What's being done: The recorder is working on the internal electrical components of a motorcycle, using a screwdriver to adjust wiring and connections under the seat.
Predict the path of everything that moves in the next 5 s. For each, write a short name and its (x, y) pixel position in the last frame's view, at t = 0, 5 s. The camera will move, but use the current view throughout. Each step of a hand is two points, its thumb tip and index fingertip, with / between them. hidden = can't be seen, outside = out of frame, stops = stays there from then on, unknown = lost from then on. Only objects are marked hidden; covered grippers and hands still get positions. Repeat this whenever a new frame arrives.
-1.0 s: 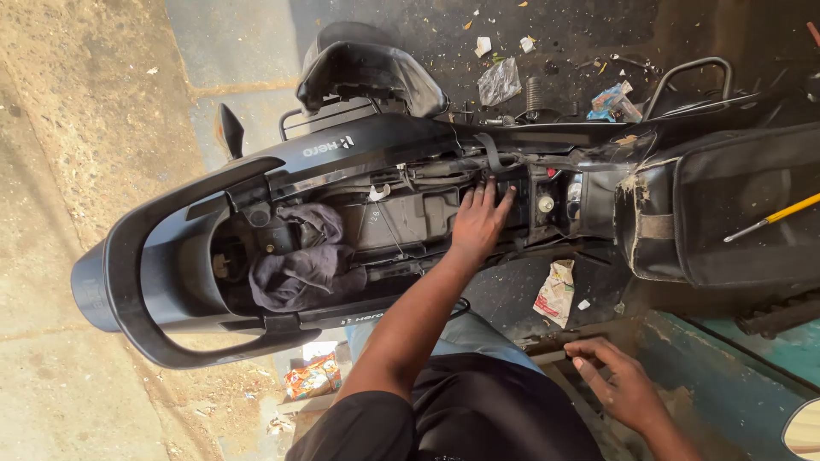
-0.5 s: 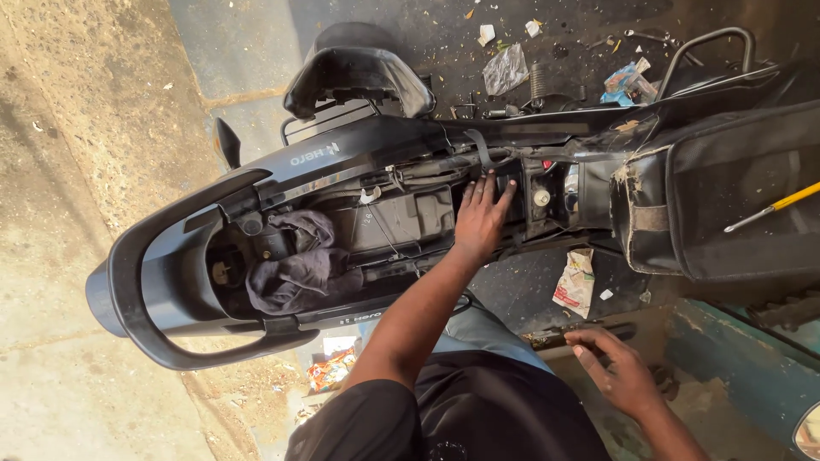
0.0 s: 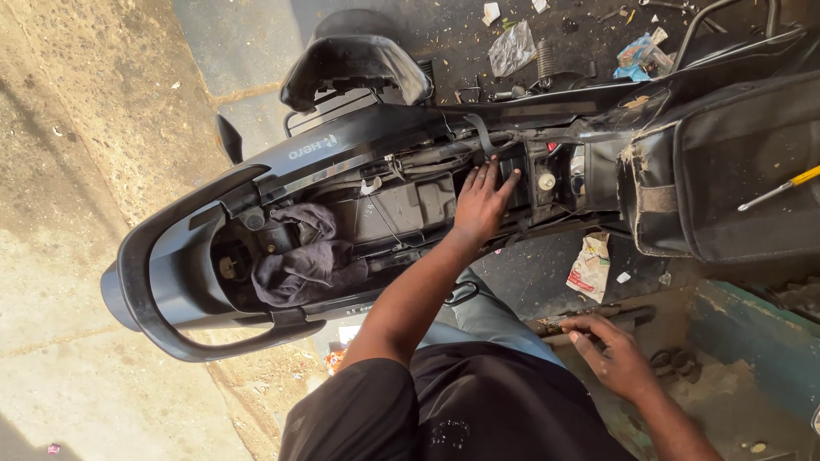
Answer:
black ribbed battery cover: (510, 179) (576, 173)
left hand: (504, 206)/(517, 169) (567, 186)/(584, 161)

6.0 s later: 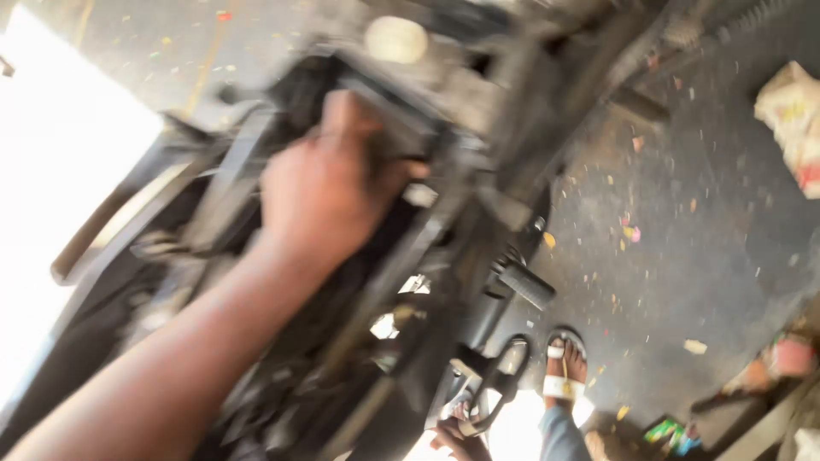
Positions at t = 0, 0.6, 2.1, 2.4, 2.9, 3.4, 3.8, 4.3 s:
black ribbed battery cover: (391, 128) (370, 220) (375, 195) (380, 193) (387, 126) (319, 155) (330, 166) (313, 163)
grey rubber strap: hidden (257, 186) (257, 186) (257, 186) (257, 186) (314, 75) (326, 53) (326, 25)
left hand: (415, 175)/(358, 122) (379, 264)/(334, 204) (389, 243)/(354, 194) (379, 226)/(362, 189) (392, 155)/(402, 142) (344, 207)/(345, 168) (344, 199)/(339, 176) (339, 194)/(321, 175)
right hand: (475, 452)/(473, 442) (384, 240)/(381, 228) (374, 218)/(353, 196) (359, 220)/(340, 207) (299, 90)/(317, 96) outside outside outside

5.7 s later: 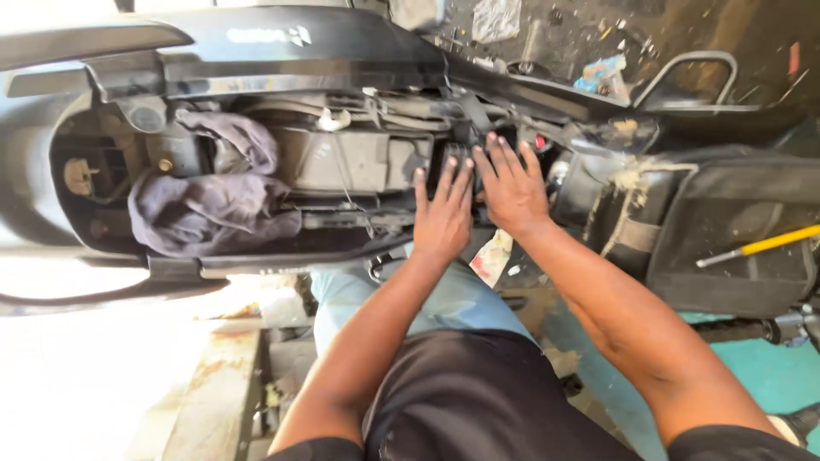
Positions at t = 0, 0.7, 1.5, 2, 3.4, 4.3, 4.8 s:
yellow screwdriver with green handle: (782, 239) (782, 239) (782, 239) (782, 239) outside (770, 202) outside
small metal screws: hidden hidden hidden hidden hidden (726, 187) (764, 263)
black ribbed battery cover: (461, 166) (480, 151) hidden hidden (464, 160) stops
left hand: (466, 204)/(468, 167) (481, 177)/(485, 143) (473, 150)/(468, 147) (467, 164)/(464, 143) (763, 190)/(725, 178) (738, 192)/(713, 177) (789, 224)/(816, 232)
right hand: (483, 195)/(481, 148) outside outside outside outside/(814, 189) (756, 206)/(763, 192) outside

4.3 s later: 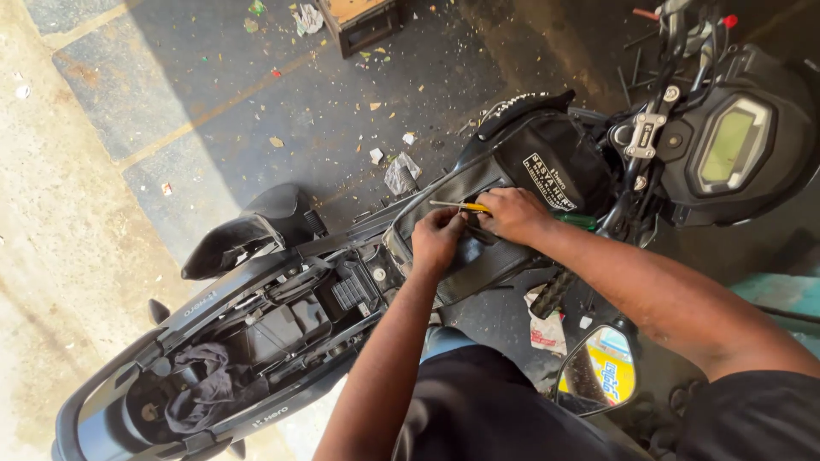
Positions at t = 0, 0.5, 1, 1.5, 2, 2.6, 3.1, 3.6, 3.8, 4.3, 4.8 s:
yellow screwdriver with green handle: (484, 209) (444, 276) (293, 403) (316, 378) (363, 338) (339, 328) (316, 320) (307, 314) (305, 311) (320, 315) (337, 365)
small metal screws: (461, 215) (412, 273) (327, 311) (327, 316) (361, 299) (364, 273) (346, 272) (344, 274) (353, 276) (363, 287) (343, 286)
left hand: (463, 216)/(456, 213) (392, 251)/(429, 239) (319, 318)/(330, 310) (316, 318)/(327, 311) (359, 298)/(365, 296) (358, 272)/(362, 269) (341, 272)/(346, 266) (340, 275)/(344, 268) (350, 279)/(355, 272) (356, 286)/(363, 280) (339, 287)/(347, 282)
right hand: (480, 216)/(481, 204) (434, 270)/(438, 252) (350, 329)/(352, 303) (360, 362)/(341, 332) (392, 333)/(393, 312) (423, 338)/(415, 316) (405, 324)/(395, 304) (394, 317)/(382, 296) (401, 315)/(388, 294) (390, 327)/(390, 308) (350, 266)/(347, 263)

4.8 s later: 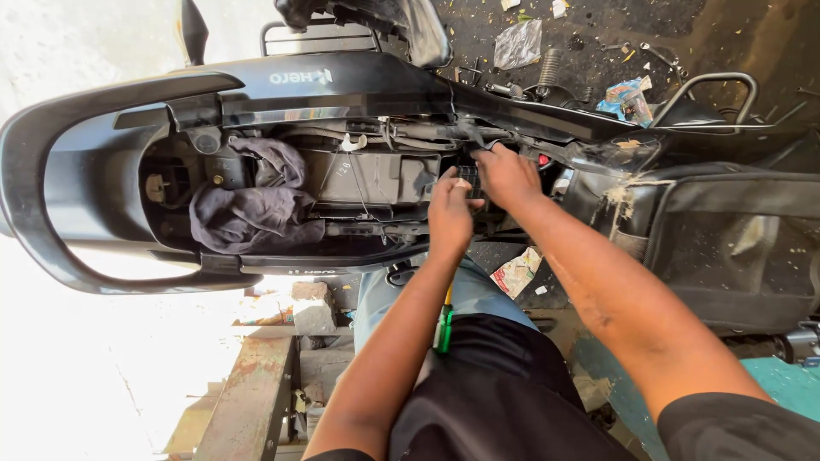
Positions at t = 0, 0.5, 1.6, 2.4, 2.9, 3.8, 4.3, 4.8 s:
yellow screwdriver with green handle: (447, 302) hidden (384, 299) (478, 304) (500, 290) (465, 174) (460, 161) (487, 175)
small metal screws: (461, 186) (469, 181) hidden hidden (465, 213) (379, 196) (368, 195) (365, 195)
grey rubber strap: (473, 134) (490, 135) (500, 137) stops
left hand: (459, 184)/(466, 181) (471, 181)/(470, 186) (472, 190)/(470, 190) (470, 214)/(483, 221) (461, 205)/(468, 212) (371, 193)/(383, 186) (352, 189)/(371, 183) (353, 188)/(373, 170)
right hand: (481, 163)/(474, 154) (479, 162)/(477, 161) (479, 157)/(482, 152) (490, 250)/(488, 237) (493, 316)/(490, 296) (490, 208)/(482, 174) (501, 188)/(501, 181) (519, 193)/(493, 171)

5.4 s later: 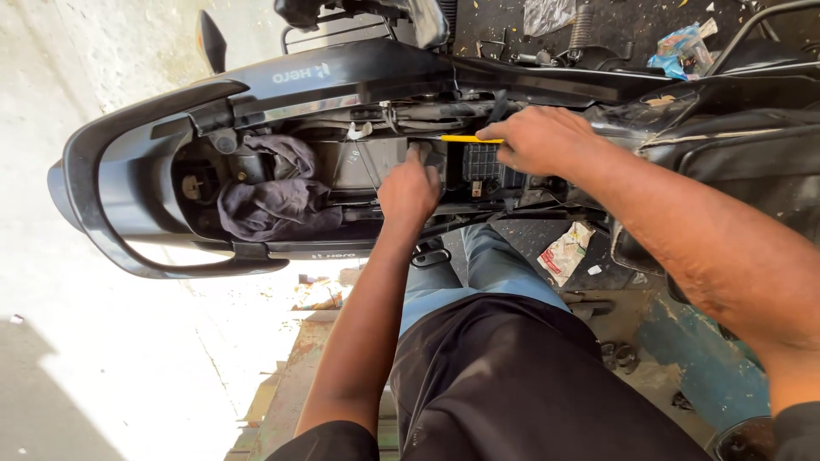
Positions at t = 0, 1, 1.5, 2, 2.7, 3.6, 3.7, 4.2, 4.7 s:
yellow screwdriver with green handle: (477, 140) (458, 145) (471, 141) (469, 142) (471, 156) (482, 141) (482, 144) (469, 149) (472, 149)
left hand: (428, 165)/(415, 146) (410, 166)/(401, 148) (403, 166)/(393, 150) (410, 164)/(406, 152) (407, 160)/(404, 145) (417, 159)/(415, 141) (419, 160)/(417, 143) (409, 165)/(404, 153) (412, 167)/(404, 155)
right hand: (505, 154)/(481, 135) (486, 164)/(472, 146) (507, 154)/(479, 138) (509, 156)/(477, 136) (503, 182)/(490, 150) (517, 166)/(497, 135) (522, 170)/(499, 138) (512, 162)/(477, 145) (508, 164)/(481, 142)

